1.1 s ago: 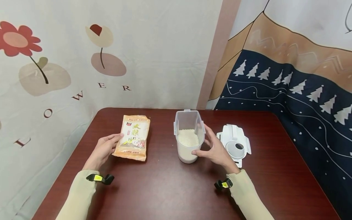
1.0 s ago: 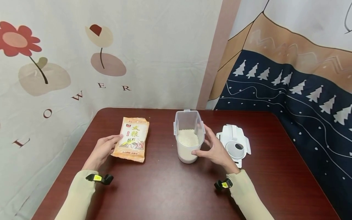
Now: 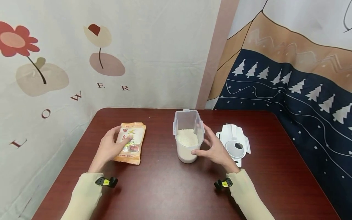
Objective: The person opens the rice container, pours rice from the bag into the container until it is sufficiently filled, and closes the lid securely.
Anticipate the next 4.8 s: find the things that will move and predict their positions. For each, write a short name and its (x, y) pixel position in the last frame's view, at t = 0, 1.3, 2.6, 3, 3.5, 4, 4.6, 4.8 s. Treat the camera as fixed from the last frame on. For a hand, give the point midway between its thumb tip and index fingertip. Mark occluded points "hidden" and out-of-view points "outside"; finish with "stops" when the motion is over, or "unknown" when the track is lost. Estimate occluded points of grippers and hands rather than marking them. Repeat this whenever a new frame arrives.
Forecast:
left hand: (120, 132) (163, 136) (176, 139) stops
right hand: (192, 136) (192, 136) (217, 125) (224, 125) (229, 128) (229, 129) (229, 128) (229, 126)

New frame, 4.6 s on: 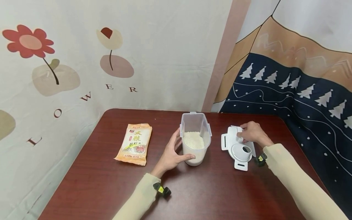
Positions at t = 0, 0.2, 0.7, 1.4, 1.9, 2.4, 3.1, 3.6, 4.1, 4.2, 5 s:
white container lid with spout: (239, 145) (239, 144) (238, 134) (226, 128) (212, 128) (203, 129) (195, 132) stops
right hand: (235, 131) (236, 129) (237, 119) (224, 110) (210, 109) (198, 110) (189, 114) (188, 113) (188, 113) (188, 113) (194, 117)

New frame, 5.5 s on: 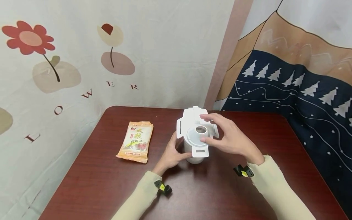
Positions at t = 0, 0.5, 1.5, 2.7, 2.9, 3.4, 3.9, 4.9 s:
right hand: (197, 129) (195, 140) (194, 140) (195, 139) (195, 139) (199, 137) (207, 126) (207, 122)

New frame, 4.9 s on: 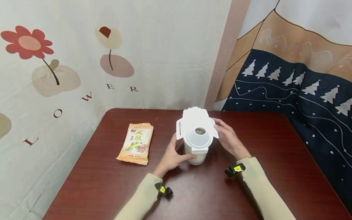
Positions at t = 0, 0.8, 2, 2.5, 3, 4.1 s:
left hand: (185, 142) (185, 143) (185, 143) (183, 142) (174, 131) (177, 131)

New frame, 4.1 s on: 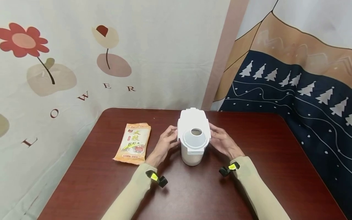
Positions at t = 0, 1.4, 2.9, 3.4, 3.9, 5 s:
left hand: (174, 131) (176, 131) (185, 142) (182, 142) (181, 141) (183, 145)
right hand: (200, 126) (201, 126) (197, 116) (201, 118) (205, 122) (198, 119)

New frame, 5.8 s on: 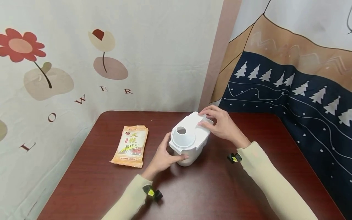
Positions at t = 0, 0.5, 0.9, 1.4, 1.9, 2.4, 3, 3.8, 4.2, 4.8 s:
left hand: (178, 144) (176, 142) (173, 141) (172, 140) (172, 143) (171, 141) (169, 134) (171, 138) (172, 137) (171, 132)
right hand: (195, 121) (197, 123) (198, 125) (199, 125) (198, 130) (198, 131) (196, 135) (200, 135) (199, 136) (196, 141)

